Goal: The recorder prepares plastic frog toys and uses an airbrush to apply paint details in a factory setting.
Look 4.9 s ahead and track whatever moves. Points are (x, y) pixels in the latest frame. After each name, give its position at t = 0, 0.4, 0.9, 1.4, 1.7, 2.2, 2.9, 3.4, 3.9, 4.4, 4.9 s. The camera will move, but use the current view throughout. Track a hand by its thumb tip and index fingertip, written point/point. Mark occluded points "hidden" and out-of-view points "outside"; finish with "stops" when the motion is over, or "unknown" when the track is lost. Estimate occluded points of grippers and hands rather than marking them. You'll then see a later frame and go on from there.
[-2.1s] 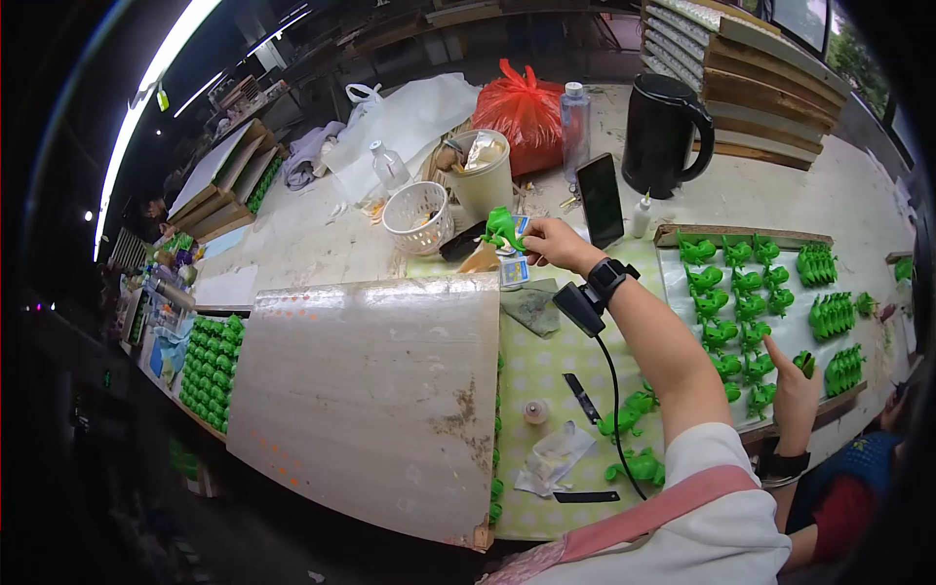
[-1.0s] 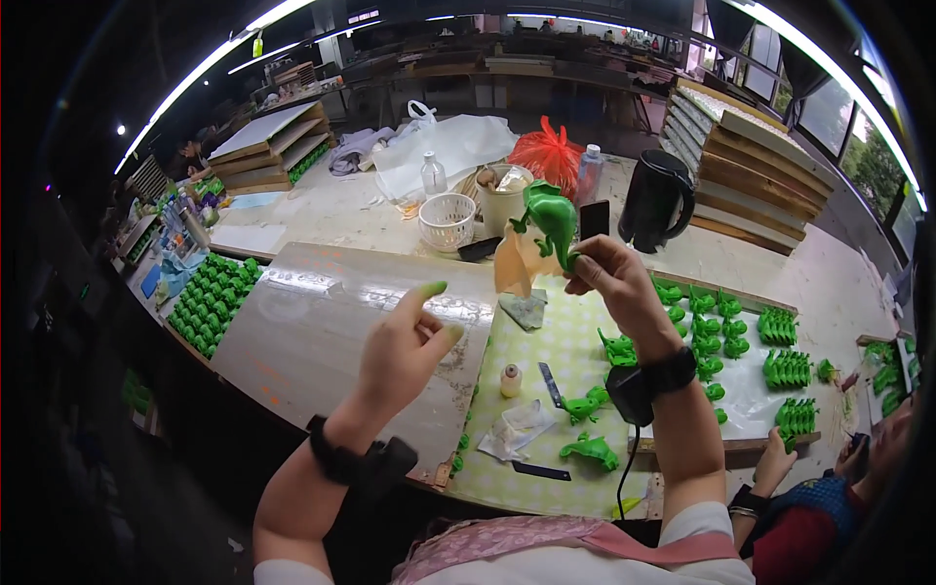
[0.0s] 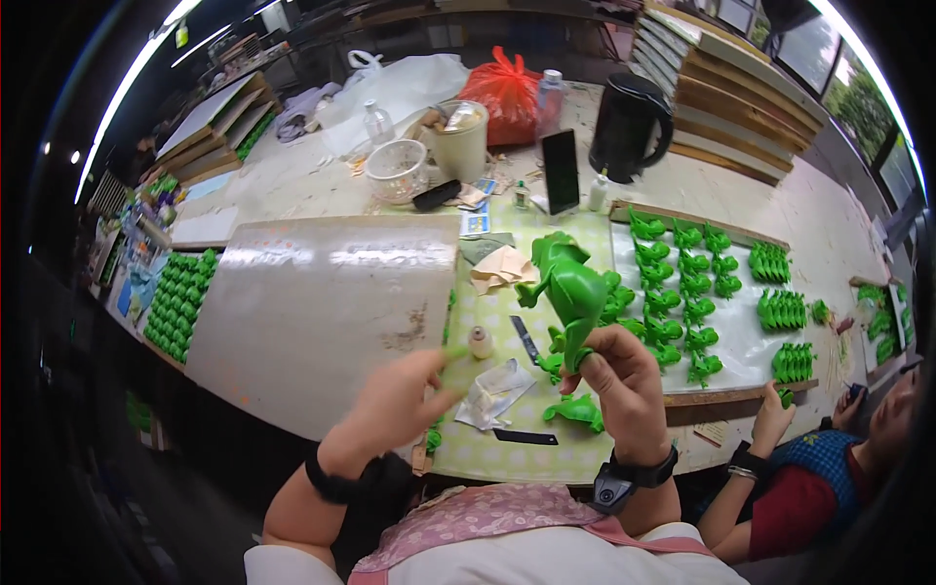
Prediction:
green plastic frog toy: (570, 290) (300, 439) (234, 582) outside outside (192, 550) (144, 529) (122, 517) (121, 496) (103, 454) (92, 419)
left hand: (456, 392)/(455, 354) (334, 520)/(336, 496) outside/(253, 583) outside outside (193, 553)/(200, 559) (174, 550)/(179, 555) (120, 514)/(122, 515) (120, 495)/(122, 499) (106, 470)/(107, 473) (91, 420)/(93, 422)
right hand: (587, 362)/(577, 352) (338, 490)/(333, 480) outside (215, 568)/(218, 565) (190, 537)/(192, 535) (221, 446)/(223, 442) (135, 473)/(137, 473) (143, 452)/(146, 451) (119, 438)/(122, 438) (116, 433)/(118, 433) (110, 414)/(112, 415)

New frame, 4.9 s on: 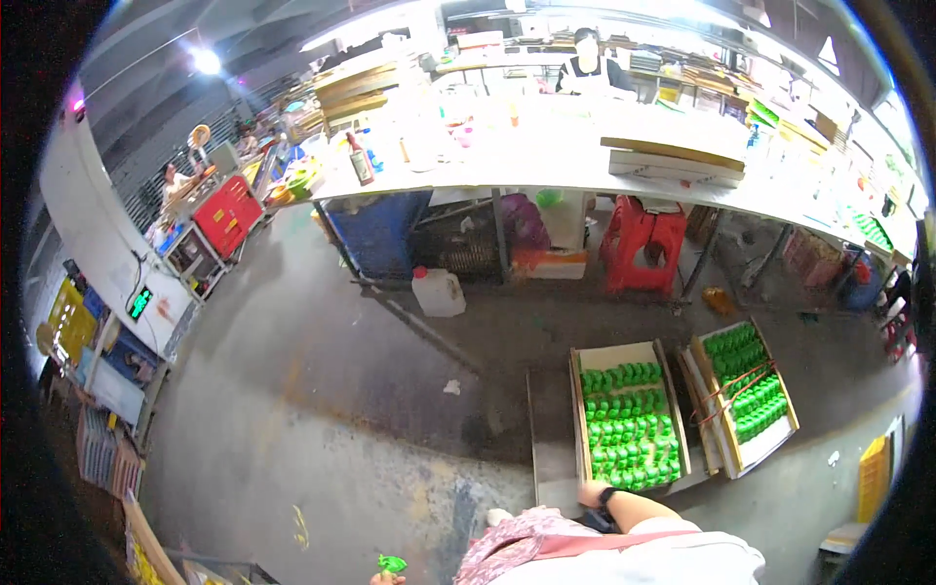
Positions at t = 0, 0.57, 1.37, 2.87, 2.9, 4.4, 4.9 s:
green plastic frog toy: (390, 565) (419, 396) (472, 172) (593, 116) (594, 116) (501, 78) (440, 96)
wooden tray with white liner: (676, 143) (676, 143) (676, 143) (676, 143) (676, 143) (629, 96) (588, 82)
left hand: (386, 571)/(394, 574) (352, 438)/(355, 448) (457, 173)/(463, 178) (585, 119)/(589, 122) (586, 119)/(590, 123) (497, 94)/(512, 92) (441, 108)/(440, 105)
right hand: (582, 504)/(588, 501) (537, 423)/(542, 428) (600, 274)/(599, 276) (768, 187)/(772, 190) (765, 187)/(770, 190) (694, 67)/(693, 62) unknown

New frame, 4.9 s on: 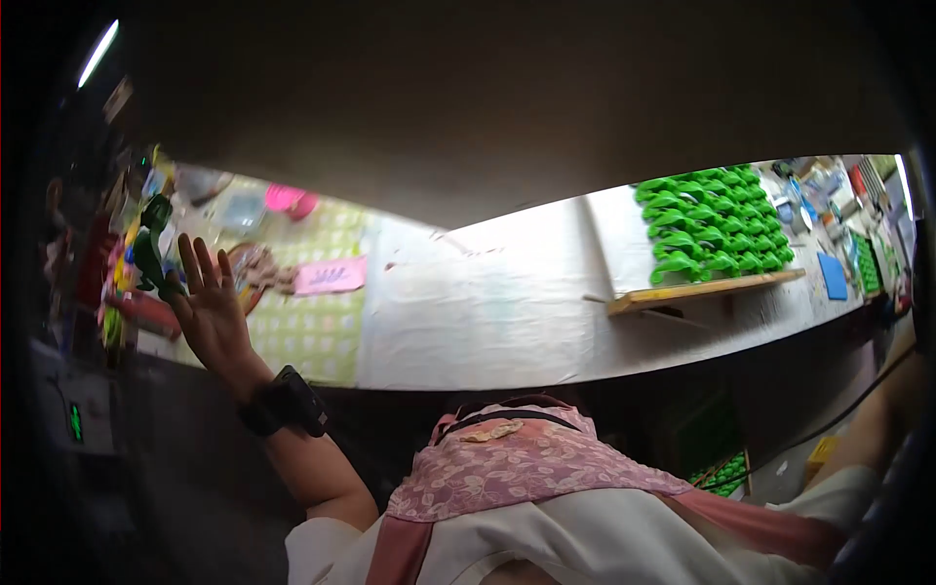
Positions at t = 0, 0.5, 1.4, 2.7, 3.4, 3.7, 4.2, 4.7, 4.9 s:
green plastic frog toy: (152, 246) (122, 390) (173, 426) (363, 326) (404, 260) (395, 269) (382, 266) stops
wooden tray with white liner: (610, 107) (476, 37) (449, 401) (461, 270) stops
green plastic frog toy: hidden hidden hidden outside outside outside outside (472, 98) (472, 107)
left hand: (167, 292)/(165, 271) (144, 424)/(144, 406) (178, 444)/(183, 423) (347, 337)/(365, 342) (399, 275)/(413, 285) (390, 282)/(401, 294) (291, 330)/(302, 325) (267, 393)/(274, 392) (290, 411)/(295, 408)

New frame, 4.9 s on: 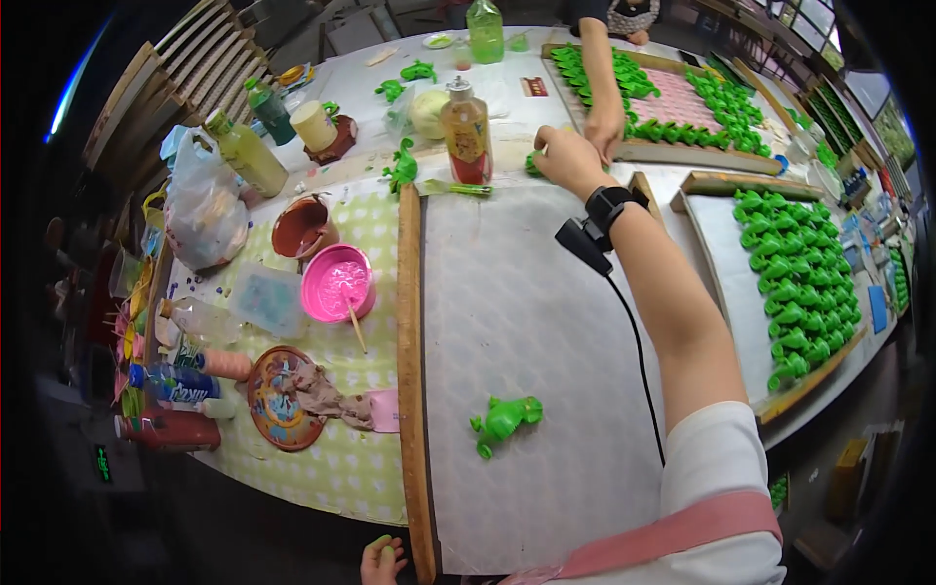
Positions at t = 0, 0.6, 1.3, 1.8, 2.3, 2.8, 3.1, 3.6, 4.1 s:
green plastic frog toy: (591, 164) (586, 193) stops
green plastic frog toy: (535, 164) (522, 230) (521, 237) stops
green plastic frog toy: (401, 167) (401, 167) (409, 170) (397, 180) (613, 325) (602, 323) (608, 330) stops
left hand: (392, 549)/(390, 537) (455, 557)/(415, 525) (460, 560)/(425, 526) (453, 551)/(419, 526) (447, 529)/(419, 514) (447, 523)/(419, 510) (448, 521)/(418, 504) (446, 525)/(419, 500) (443, 531)/(412, 508)
right hand: (552, 155)/(550, 147) (543, 237)/(536, 221) (417, 147)/(417, 142) (424, 145)/(431, 142) (628, 286)/(627, 281) (606, 287)/(608, 277) (656, 311)/(654, 296) (710, 401)/(707, 384) (568, 181)/(577, 164)

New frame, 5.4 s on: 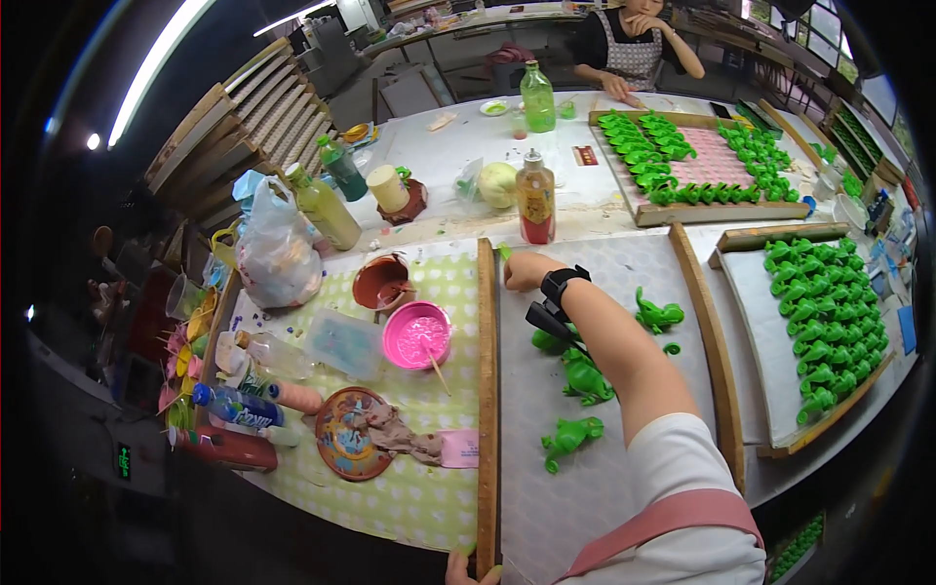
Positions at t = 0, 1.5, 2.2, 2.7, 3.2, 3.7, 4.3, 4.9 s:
wooden tray with white liner: (603, 395) (603, 395) (595, 431) (585, 486) (565, 488) (552, 487) (537, 519) outside
small light green tool: (506, 256) (490, 230) (490, 230) hidden hidden hidden hidden hidden
left hand: (496, 568)/(470, 546) (483, 536)/(460, 512) (469, 546)/(458, 525) outside/(433, 561) (413, 548)/(443, 554) (404, 534)/(434, 536) (365, 529)/(392, 525) outside
right hand: (516, 281)/(516, 282) (730, 433)/(727, 404) (708, 526)/(721, 515) outside outside outside/(649, 581) outside outside

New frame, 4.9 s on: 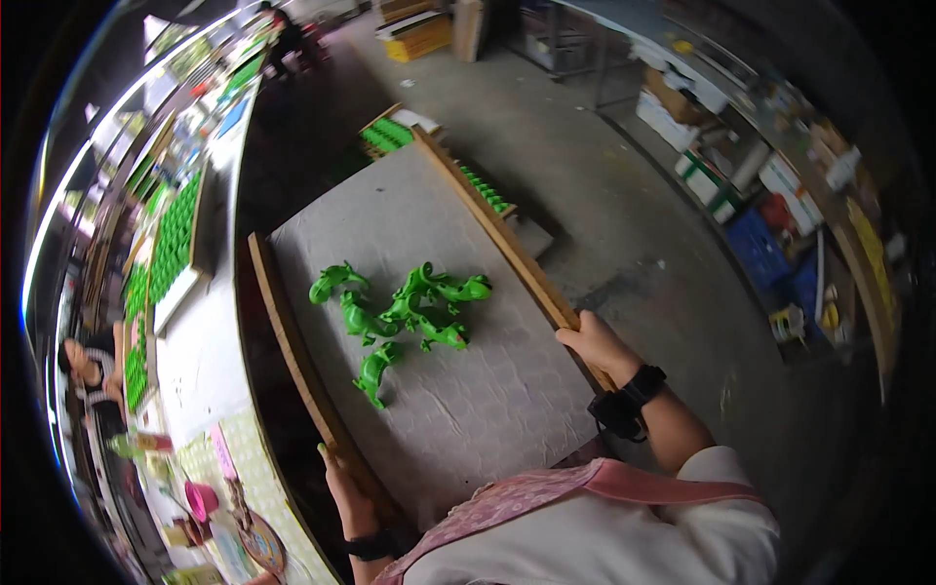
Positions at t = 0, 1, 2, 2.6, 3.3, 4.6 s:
wooden tray with white liner: (424, 329) (484, 551) outside hidden hidden hidden
left hand: (323, 446)/(345, 437) (440, 386)/(435, 399) (775, 562)/(749, 559) (861, 480)/(849, 478) unknown
right hand: (567, 333)/(576, 329) outside outside unknown

